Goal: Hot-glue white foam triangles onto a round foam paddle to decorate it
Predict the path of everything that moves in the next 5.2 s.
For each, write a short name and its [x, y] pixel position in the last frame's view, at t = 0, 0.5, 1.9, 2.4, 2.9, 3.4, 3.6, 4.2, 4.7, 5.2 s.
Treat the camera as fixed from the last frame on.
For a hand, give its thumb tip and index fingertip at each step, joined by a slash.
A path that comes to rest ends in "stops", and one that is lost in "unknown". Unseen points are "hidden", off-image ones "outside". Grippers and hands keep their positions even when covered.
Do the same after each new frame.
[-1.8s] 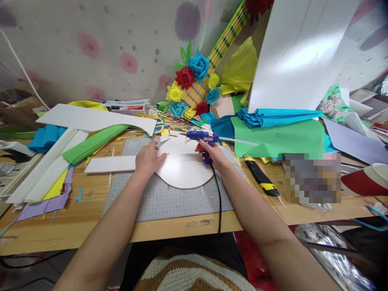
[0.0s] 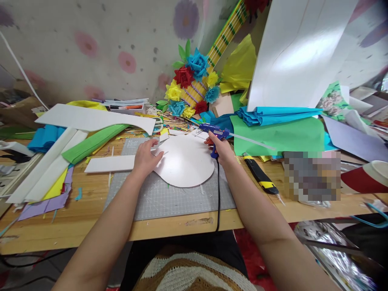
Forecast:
blue hot glue gun: [215, 133] [216, 132] [220, 131] [220, 129] [218, 130] [198, 142] [197, 143] [195, 144] [201, 140] [209, 135]
round white foam paddle: [182, 162] [178, 162] [171, 184] stops
small white foam piece: hidden hidden hidden [184, 136] [178, 128] [165, 143] [166, 143] [170, 143] [171, 146] [164, 156]
left hand: [161, 152]/[159, 143] [166, 145]/[164, 138] [183, 148]/[182, 143] [181, 141]/[185, 135] [177, 134]/[177, 132] [164, 140]/[170, 141] [167, 140]/[171, 141] [169, 139]/[173, 140] [173, 143]/[171, 148] [163, 159]/[162, 155]
right hand: [208, 130]/[208, 139] [209, 130]/[209, 140] [214, 127]/[213, 136] [215, 127]/[213, 135] [211, 133]/[211, 140] [192, 147]/[196, 152] [190, 148]/[196, 153] [189, 150]/[195, 155] [193, 144]/[198, 150] [202, 137]/[203, 145]

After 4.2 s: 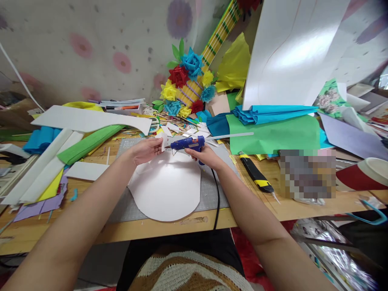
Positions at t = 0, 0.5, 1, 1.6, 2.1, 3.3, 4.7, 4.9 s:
blue hot glue gun: [190, 144] [196, 139] [203, 134] [203, 134] [203, 134] [213, 130] [199, 138] [208, 134]
small white foam piece: [164, 143] [164, 146] [159, 156] [160, 155] [160, 156] [157, 157] stops
small white foam piece: hidden hidden hidden hidden hidden [164, 134] [171, 144] [174, 144]
left hand: [164, 139]/[167, 140] [168, 143]/[166, 148] [158, 159]/[158, 155] [160, 158]/[158, 155] [159, 159]/[158, 155] [162, 140]/[161, 136] [172, 142]/[169, 142] [174, 148]/[176, 145]
right hand: [184, 150]/[190, 155] [188, 144]/[192, 149] [195, 137]/[198, 144] [195, 136]/[197, 144] [196, 137]/[197, 145] [205, 130]/[206, 140] [193, 143]/[198, 149] [201, 137]/[201, 144]

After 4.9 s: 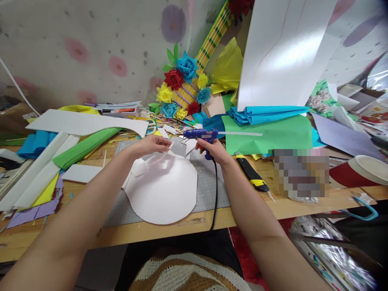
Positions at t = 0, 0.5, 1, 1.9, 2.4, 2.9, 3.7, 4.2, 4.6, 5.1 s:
blue hot glue gun: [203, 136] [212, 129] [211, 129] [217, 130] [218, 129] [200, 140] [218, 128] [219, 127] [211, 129] [196, 139]
round white foam paddle: [161, 187] [161, 187] [161, 187] [161, 187] [160, 188] [155, 192] stops
small white foam piece: [169, 146] [173, 157] [172, 157] [164, 162] stops
large white foam triangle: [190, 145] [190, 145] [190, 145] [190, 145] [190, 145] [189, 146] [188, 146] [187, 143] [172, 143] [171, 143]
left hand: [170, 150]/[173, 147] [169, 160]/[177, 156] [168, 161]/[176, 156] [175, 158]/[179, 151] [197, 182]/[196, 175] [191, 165]/[191, 170] [188, 152]/[183, 147] [189, 149]/[181, 140] [173, 136]/[175, 140] [168, 136]/[175, 139]
right hand: [196, 139]/[197, 145] [207, 132]/[206, 141] [206, 133]/[205, 141] [208, 129]/[211, 136] [207, 129]/[210, 135] [196, 136]/[196, 142] [212, 125]/[212, 131] [212, 124]/[215, 130] [204, 132]/[204, 139] [191, 145]/[196, 151]

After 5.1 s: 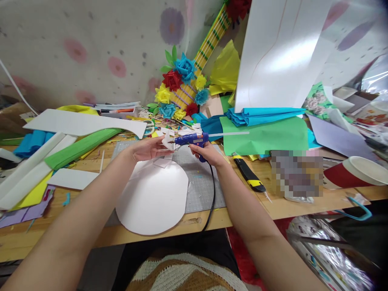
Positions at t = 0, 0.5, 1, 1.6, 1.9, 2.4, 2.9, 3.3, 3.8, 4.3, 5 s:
blue hot glue gun: [194, 140] [197, 138] [208, 132] [208, 133] [205, 134] [203, 135] stops
large white foam triangle: [169, 143] [169, 146] [170, 159] [176, 175] [177, 175] [177, 174] stops
left hand: [166, 136]/[173, 139] [168, 140]/[172, 145] [178, 165]/[170, 166] [182, 177]/[168, 167] [177, 197]/[176, 174] [180, 182]/[174, 174] [179, 180]/[178, 170] [178, 179]/[178, 170] [176, 177]/[177, 171] stops
right hand: [188, 145]/[194, 151] [190, 142]/[197, 147] [203, 135]/[202, 142] [201, 136]/[201, 143] [199, 137]/[200, 144] [197, 138]/[198, 144] stops

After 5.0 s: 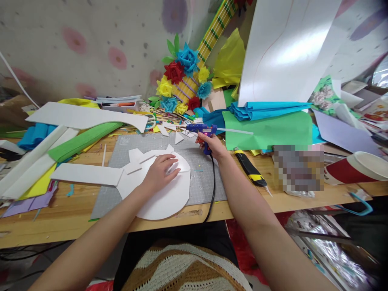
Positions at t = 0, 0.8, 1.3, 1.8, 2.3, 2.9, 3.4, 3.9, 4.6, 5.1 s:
blue hot glue gun: [203, 129] [203, 129] [203, 131] [203, 129] [196, 132] [195, 133] [202, 129] [205, 128] stops
white foam triangle: hidden hidden hidden [172, 137] [167, 132] [170, 138] [163, 140] [139, 172] [139, 173] [138, 166]
left hand: [177, 168]/[178, 162] [169, 147]/[175, 149] [149, 135]/[153, 141] [173, 151]/[169, 143] [165, 129]/[166, 127] [169, 134]/[172, 132] [166, 136]/[168, 135] [141, 179]/[148, 175] [134, 180]/[147, 170] [136, 176]/[144, 161]
right hand: [197, 132]/[198, 139] [197, 133]/[198, 139] [195, 132]/[199, 138] [194, 133]/[198, 135] [192, 137]/[194, 144] [189, 138]/[196, 144] [197, 132]/[197, 139] [200, 130]/[200, 137] stops

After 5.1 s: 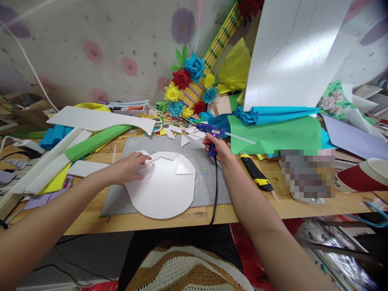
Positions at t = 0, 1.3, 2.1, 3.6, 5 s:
blue hot glue gun: [212, 131] [203, 125] hidden [197, 142] [200, 141]
round white foam paddle: [160, 183] [170, 166] [178, 153] stops
left hand: [144, 176]/[151, 162] [145, 141]/[141, 138] [148, 141]/[148, 133] [160, 142]/[165, 141] [158, 145]/[163, 139]
right hand: [206, 133]/[206, 140] [192, 142]/[198, 132] unknown

